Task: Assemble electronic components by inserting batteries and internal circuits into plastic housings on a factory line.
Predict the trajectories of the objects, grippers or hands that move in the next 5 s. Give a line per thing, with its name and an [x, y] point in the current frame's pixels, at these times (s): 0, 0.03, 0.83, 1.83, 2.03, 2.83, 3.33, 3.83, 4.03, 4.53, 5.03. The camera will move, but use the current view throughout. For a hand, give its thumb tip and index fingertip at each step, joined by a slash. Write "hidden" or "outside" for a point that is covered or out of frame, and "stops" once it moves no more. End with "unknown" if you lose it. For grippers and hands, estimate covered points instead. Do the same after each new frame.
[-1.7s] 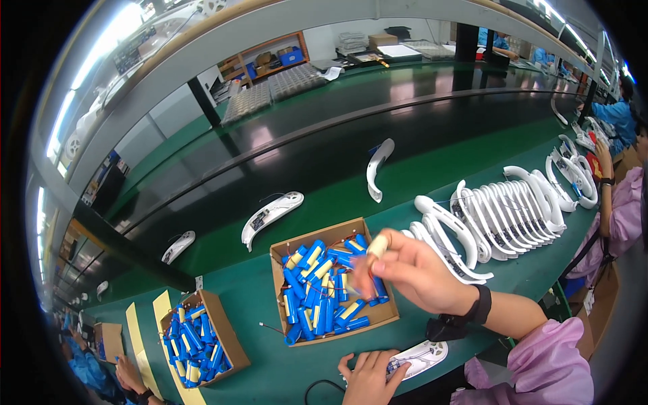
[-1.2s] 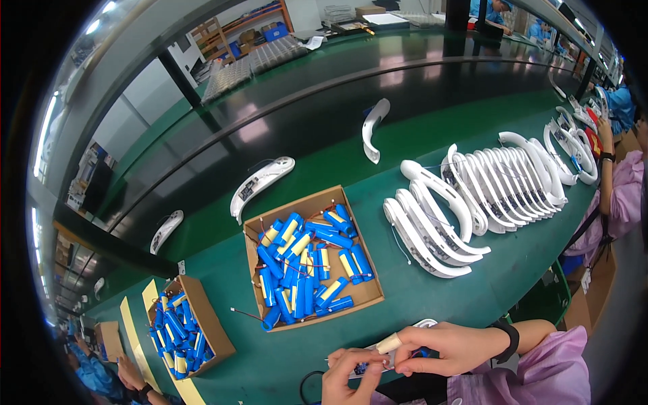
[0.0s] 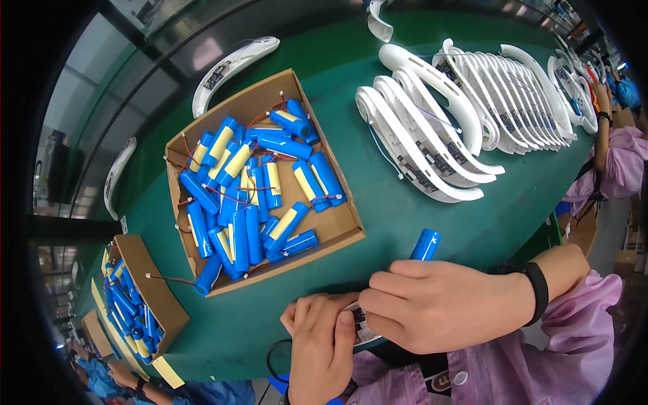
white curved housing with circuit board: [364, 324] [364, 325] [369, 317] [389, 314] [385, 319] [210, 6] outside stops
blue cylindrical battery: [425, 247] [425, 245] [428, 243] [422, 258] [430, 254] [226, 2] outside stops
white curved housing with circuit board: [229, 67] [229, 67] [229, 67] [229, 67] [229, 67] [229, 67] [379, 16] [352, 271] [397, 312] [368, 304] [370, 300]
left hand: [348, 312]/[355, 301] [348, 312]/[355, 302] [358, 311]/[361, 294] [381, 312]/[367, 295] [379, 313]/[362, 291] [260, 362]/[263, 352] [291, 338]/[283, 318] [338, 312]/[267, 269] [345, 320]/[303, 277] [337, 323]/[328, 292] [351, 314]/[343, 305]
right hand: [391, 326]/[391, 311] [391, 325]/[391, 310] [395, 318]/[390, 304] [407, 328]/[389, 312] [399, 330]/[382, 304] [248, 28]/[255, 45] [367, 42]/[353, 40] [374, 220]/[350, 196] [381, 337]/[362, 310] [368, 286]/[364, 273] [366, 317]/[367, 301]

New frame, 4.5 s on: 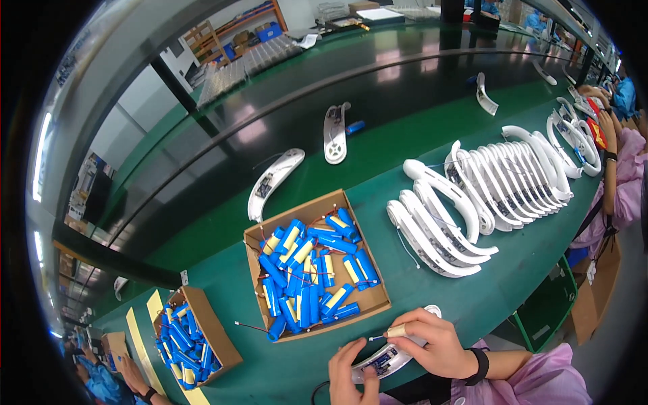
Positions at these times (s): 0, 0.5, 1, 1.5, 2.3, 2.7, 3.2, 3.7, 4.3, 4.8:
white curved housing with circuit board: [393, 354] [395, 352] [395, 350] [395, 352] [397, 345] [408, 345] [404, 347] [403, 349] [401, 354] [399, 357]
blue cylindrical battery: [337, 300] [337, 300] [337, 300] [337, 300] [337, 300] [337, 300] [354, 286] [440, 355] hidden hidden
left hand: [368, 368]/[364, 346] [379, 363]/[374, 356] [376, 365]/[371, 362] [374, 356]/[377, 344] [395, 351]/[385, 349] [396, 346]/[392, 341] [393, 346]/[390, 339] [381, 349]/[381, 343] [385, 362]/[382, 352] [375, 361]/[378, 350]
right hand: [393, 341]/[390, 332] [391, 363]/[392, 352] [390, 365]/[391, 353] [402, 356]/[401, 346] [409, 358]/[406, 345] [380, 293]/[374, 276] [384, 291]/[388, 280] [422, 369]/[418, 363] [414, 369]/[411, 361] [420, 361]/[412, 353]

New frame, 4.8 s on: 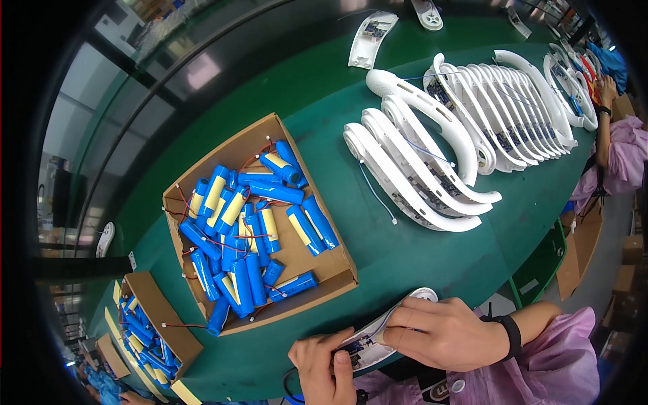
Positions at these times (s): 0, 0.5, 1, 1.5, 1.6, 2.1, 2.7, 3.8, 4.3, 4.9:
white curved housing with circuit board: [377, 339] [380, 339] [390, 330] [381, 338] [377, 340] [382, 345] [385, 347] [409, 355] [360, 381] outside
blue cylindrical battery: hidden hidden [454, 305] [428, 334] [428, 335] [429, 338] hidden hidden hidden hidden
left hand: [346, 350]/[349, 331] [362, 350]/[350, 333] [363, 350]/[349, 336] [374, 345]/[360, 336] [375, 347]/[362, 338] [384, 352]/[366, 345] [373, 357]/[366, 346] [366, 351]/[355, 342] [371, 376]/[366, 351] [361, 385]/[355, 363]
right hand: [403, 343]/[392, 337] [400, 345]/[390, 340] [392, 350]/[385, 341] [414, 357]/[399, 340] [410, 354]/[390, 340] [412, 352]/[388, 342] [409, 357]/[390, 348] [404, 362]/[382, 330] [403, 366]/[382, 349] [392, 397]/[370, 383]

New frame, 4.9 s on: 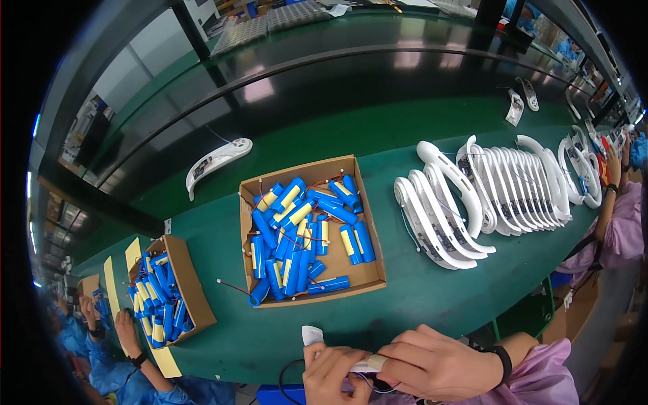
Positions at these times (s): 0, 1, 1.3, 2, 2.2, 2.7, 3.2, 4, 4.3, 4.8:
white curved housing with circuit board: [362, 364] [509, 48] stops
white curved housing with circuit board: [515, 107] [515, 107] [526, 118] [561, 96] hidden hidden hidden hidden hidden hidden
white curved housing with circuit board: [215, 162] [215, 162] [215, 162] [287, 135] [276, 112] [308, 206] [373, 359] [371, 347] [376, 349] [377, 347]
left hand: [363, 376]/[365, 353] [253, 332]/[263, 328] [240, 289]/[242, 277] [281, 157]/[279, 133] [269, 140]/[263, 113] [272, 341]/[264, 290] [357, 368]/[365, 329] [361, 358]/[357, 342] [375, 373]/[370, 339] [357, 356]/[363, 338]
right hand: [391, 383]/[379, 364] [455, 79]/[457, 80] [507, 116]/[516, 111] [582, 154]/[583, 127] unknown

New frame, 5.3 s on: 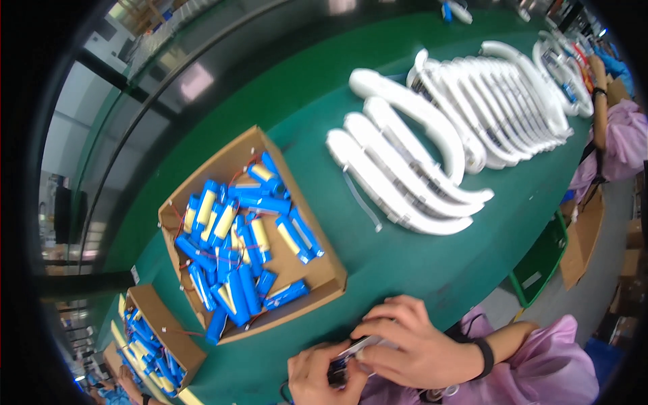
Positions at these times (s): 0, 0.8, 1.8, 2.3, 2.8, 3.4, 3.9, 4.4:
white curved housing with circuit board: [356, 354] [372, 343] [349, 328] [349, 328] [349, 338] [347, 334] [352, 327] [362, 335]
blue cylindrical battery: [265, 178] [265, 178] [413, 362] [419, 367] hidden hidden hidden [415, 326]
left hand: [354, 360]/[345, 346] [344, 349]/[336, 344] [359, 357]/[362, 346] [375, 393]/[364, 395] [331, 347]/[323, 322] [340, 348]/[328, 323] [352, 342]/[336, 331] [353, 348]/[338, 333]
right hand: [370, 365]/[368, 355] [404, 357]/[385, 339] [426, 350]/[402, 345] [391, 381]/[377, 375] [371, 331]/[374, 326] [369, 340]/[365, 330] [382, 346]/[367, 332] [386, 349]/[354, 336]

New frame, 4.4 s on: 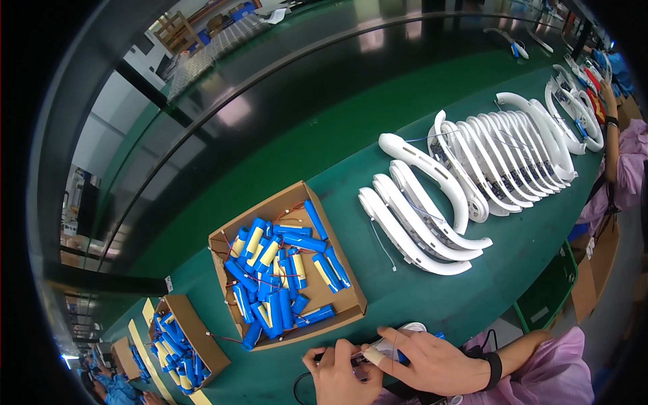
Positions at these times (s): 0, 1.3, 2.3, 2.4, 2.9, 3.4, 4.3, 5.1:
white curved housing with circuit board: [377, 350] [306, 107] stops
blue cylindrical battery: [420, 347] [270, 118] stops
white curved housing with circuit board: [401, 239] [400, 257] [375, 362] [372, 360] [371, 371] [369, 372] [367, 369] [377, 337]
left hand: [368, 366]/[357, 352] [396, 368]/[395, 354] [361, 380]/[354, 376] [358, 378]/[355, 379] [354, 375]/[356, 360] [354, 376]/[355, 360] [372, 372]/[359, 369] [362, 358]/[354, 339]
right hand: [396, 367]/[370, 353] [402, 245]/[386, 207] [380, 380]/[376, 372] [377, 380]/[373, 373] [384, 369]/[384, 366] [380, 369]/[380, 364] [384, 374]/[381, 368] [301, 274]/[296, 269]

